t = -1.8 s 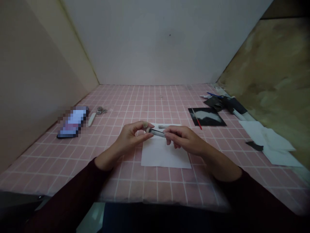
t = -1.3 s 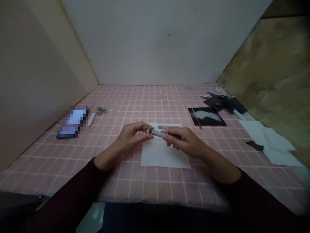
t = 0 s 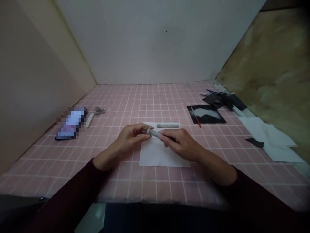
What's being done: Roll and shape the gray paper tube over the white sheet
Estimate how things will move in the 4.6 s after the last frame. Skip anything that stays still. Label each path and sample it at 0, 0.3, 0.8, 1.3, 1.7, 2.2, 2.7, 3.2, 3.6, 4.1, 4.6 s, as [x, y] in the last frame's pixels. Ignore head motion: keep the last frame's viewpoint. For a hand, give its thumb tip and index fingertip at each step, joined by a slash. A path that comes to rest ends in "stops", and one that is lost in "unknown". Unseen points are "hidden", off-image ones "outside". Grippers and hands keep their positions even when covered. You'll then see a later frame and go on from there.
gray paper tube: [160, 136] [164, 145] [167, 146] [161, 141] [170, 146] [166, 143] [160, 139] [165, 143] [165, 144] [171, 149] [161, 142]
left hand: [151, 137]/[153, 130] [153, 139]/[155, 135] [155, 143]/[161, 137] [154, 141]/[161, 134] [155, 142]/[161, 135] [156, 140]/[164, 130] [155, 140]/[163, 131] [156, 140]/[161, 133] stops
right hand: [159, 137]/[160, 144] [157, 138]/[162, 149] [157, 138]/[158, 149] [160, 137]/[167, 150] [158, 135]/[163, 147] [159, 134]/[165, 147] [158, 136]/[164, 148] [159, 136]/[166, 148] [159, 137]/[167, 148] [161, 140]/[164, 149] [158, 141]/[156, 136]

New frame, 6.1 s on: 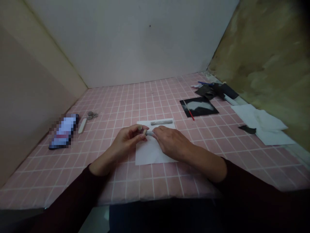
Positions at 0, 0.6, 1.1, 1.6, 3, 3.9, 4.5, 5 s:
left hand: [146, 136]/[149, 130] [148, 136]/[150, 134] [147, 134]/[147, 136] [145, 132]/[145, 136] [140, 129]/[142, 125] [143, 136]/[138, 132] [141, 135]/[138, 130] [146, 139]/[145, 134]
right hand: [154, 136]/[154, 139] [154, 137]/[153, 141] [152, 135]/[153, 141] [152, 135]/[153, 140] [155, 131]/[154, 134] [156, 131]/[160, 138] [154, 132]/[155, 142] [152, 135]/[159, 146]

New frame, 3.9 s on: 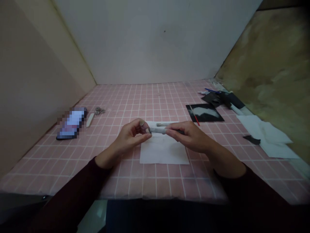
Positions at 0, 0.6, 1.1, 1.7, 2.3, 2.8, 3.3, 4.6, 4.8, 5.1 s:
gray paper tube: [162, 131] [160, 132] [158, 137] [159, 140] [160, 139] [159, 139] [158, 137] [158, 138] [159, 139] [168, 146]
left hand: [152, 136]/[147, 131] [150, 134]/[147, 129] [154, 139]/[153, 134] [159, 143]/[158, 138] [158, 142]/[158, 137] [158, 142]/[159, 137] [158, 140]/[157, 134] [159, 142]/[157, 137] stops
right hand: [165, 132]/[168, 139] [163, 133]/[162, 142] [160, 135]/[166, 147] [160, 138]/[162, 148] [161, 138]/[168, 149] [161, 137]/[162, 147] [159, 134]/[161, 142] [158, 135]/[161, 142] stops

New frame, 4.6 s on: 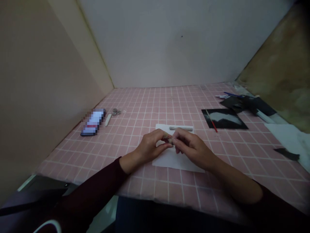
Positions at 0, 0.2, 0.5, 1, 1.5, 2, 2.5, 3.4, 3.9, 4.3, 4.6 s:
gray paper tube: [172, 142] [173, 142] [183, 150] [184, 153] [185, 153] [184, 153] [177, 141] [175, 140] [184, 151] [178, 142] [174, 135]
left hand: [173, 146]/[171, 140] [173, 146]/[172, 141] [174, 147]/[173, 142] [174, 147]/[173, 141] [172, 145]/[174, 140] [172, 143]/[173, 138] [169, 141]/[168, 134] [171, 140]/[170, 134] [171, 145]/[171, 140] [170, 143]/[169, 136] [168, 136]/[165, 133]
right hand: [173, 139]/[176, 145] [171, 140]/[176, 144] [172, 141]/[176, 143] [176, 142]/[177, 142] [176, 143]/[176, 141] [172, 140]/[175, 139] [172, 142]/[172, 139] [174, 139]/[173, 142] [173, 145]/[176, 141] [175, 141]/[176, 137] [179, 137]/[177, 138]

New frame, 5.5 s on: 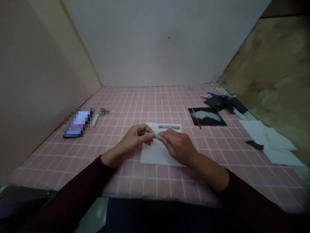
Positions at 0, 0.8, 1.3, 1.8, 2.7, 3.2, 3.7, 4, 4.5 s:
gray paper tube: [158, 137] [161, 135] [163, 135] [160, 135] [163, 133] [158, 137] [162, 133] stops
left hand: [156, 136]/[153, 136] [154, 136]/[153, 132] [155, 138]/[153, 134] [155, 139]/[153, 134] [154, 136]/[152, 133] [155, 138]/[153, 135] [154, 138]/[152, 132] [154, 138]/[153, 131] [152, 135]/[149, 129]
right hand: [160, 137]/[160, 141] [161, 139]/[160, 136] [163, 138]/[161, 139] [163, 136]/[164, 141] [163, 138]/[162, 137] [161, 139]/[163, 136] [164, 132]/[168, 138] [165, 132]/[170, 139] [166, 130]/[170, 135]

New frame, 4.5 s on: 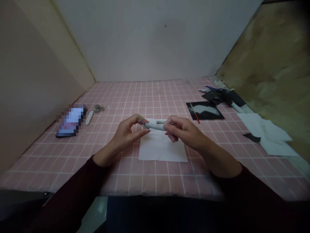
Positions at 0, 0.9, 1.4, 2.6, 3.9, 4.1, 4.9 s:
gray paper tube: [160, 127] [162, 127] [159, 129] [159, 133] [158, 135] [160, 131] [160, 129]
left hand: [149, 131]/[146, 125] [145, 124]/[151, 122] [146, 122]/[149, 120] [152, 132]/[152, 125] [155, 137]/[156, 130] [153, 134]/[153, 128] [152, 132]/[152, 127]
right hand: [164, 125]/[168, 131] [165, 129]/[166, 129] [161, 133]/[161, 132] [157, 136]/[152, 128] [158, 136]/[160, 135] [160, 136]/[161, 132] [160, 130]/[163, 136]

